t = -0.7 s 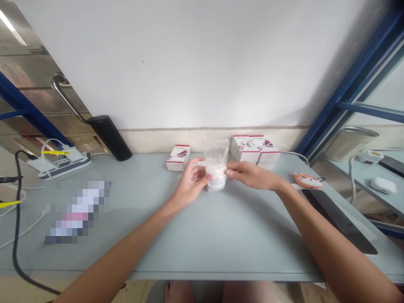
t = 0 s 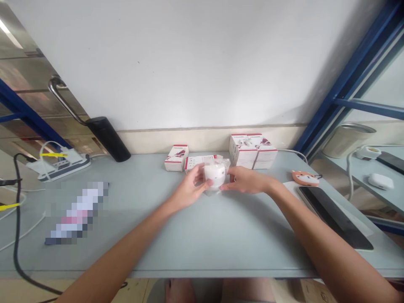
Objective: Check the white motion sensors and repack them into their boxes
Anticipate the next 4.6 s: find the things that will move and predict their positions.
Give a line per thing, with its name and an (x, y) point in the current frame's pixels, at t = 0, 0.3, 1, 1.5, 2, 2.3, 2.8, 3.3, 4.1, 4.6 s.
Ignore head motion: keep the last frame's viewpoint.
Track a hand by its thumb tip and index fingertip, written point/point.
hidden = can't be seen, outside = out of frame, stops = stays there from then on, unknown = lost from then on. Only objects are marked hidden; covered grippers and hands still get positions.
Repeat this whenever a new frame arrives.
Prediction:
white motion sensor in clear plastic bag: (215, 175) (214, 175) (200, 165) (200, 160) (204, 164) (205, 172) (202, 164) (205, 159) (207, 170) (242, 141)
white and red cardboard sensor box: (201, 162) (201, 162) (201, 162) (201, 162) (201, 162) (201, 162) (201, 162) (201, 162) (212, 161) (219, 161)
left hand: (215, 182)/(211, 166) (218, 187)/(215, 170) (190, 156)/(190, 151) (199, 167)/(189, 147) (200, 164)/(191, 161) (199, 165)/(204, 163) (192, 159)/(200, 167) (196, 161)/(197, 163) (218, 169)/(210, 160) (220, 169)/(218, 157)
right hand: (221, 188)/(220, 183) (219, 188)/(217, 182) (218, 160)/(215, 155) (215, 163)/(219, 166) (218, 158)/(224, 164) (220, 158)/(223, 167) (220, 157)/(222, 165) (220, 157)/(222, 165) (205, 190)/(203, 154) (232, 155)/(238, 128)

